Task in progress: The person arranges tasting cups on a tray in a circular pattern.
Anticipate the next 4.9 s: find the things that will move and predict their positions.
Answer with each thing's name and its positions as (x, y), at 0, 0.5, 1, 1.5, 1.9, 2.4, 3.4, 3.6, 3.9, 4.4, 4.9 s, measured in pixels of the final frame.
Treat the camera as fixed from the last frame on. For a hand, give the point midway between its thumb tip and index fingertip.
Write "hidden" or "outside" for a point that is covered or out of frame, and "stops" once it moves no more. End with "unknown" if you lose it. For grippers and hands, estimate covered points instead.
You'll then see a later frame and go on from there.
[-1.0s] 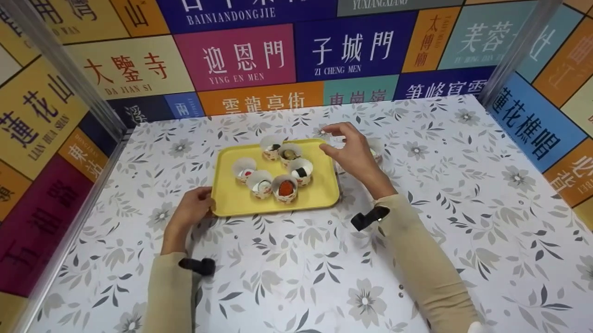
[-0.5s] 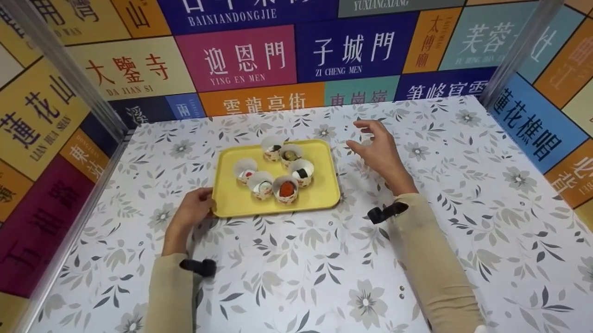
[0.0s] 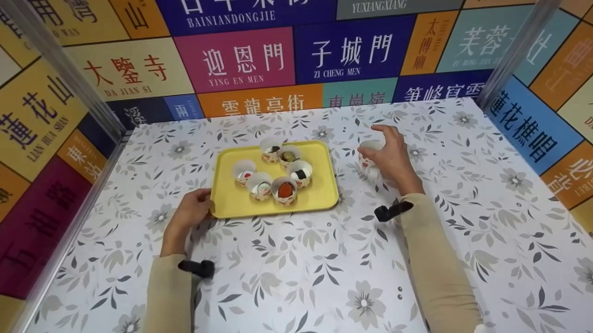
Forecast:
paper tasting cup with pale green and white food: (370, 154) (371, 152) (371, 153) (369, 150) (360, 147) (342, 149) (306, 147) (298, 145) (286, 143) (276, 140) (262, 141)
right hand: (371, 134) (373, 142) (375, 145) (373, 143) (364, 139) (347, 142) (308, 138) (302, 137) (290, 136) (280, 133) (266, 135)

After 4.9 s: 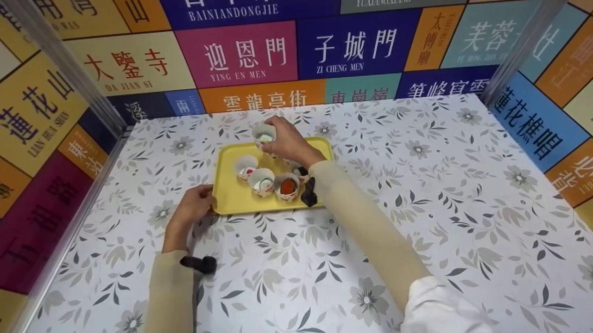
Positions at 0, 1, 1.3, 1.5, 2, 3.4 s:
paper tasting cup with pale green and white food: (265, 137) (249, 139) (249, 139) (248, 141) (250, 147) (251, 150)
right hand: (268, 131) (255, 133) (256, 133) (253, 136) stops

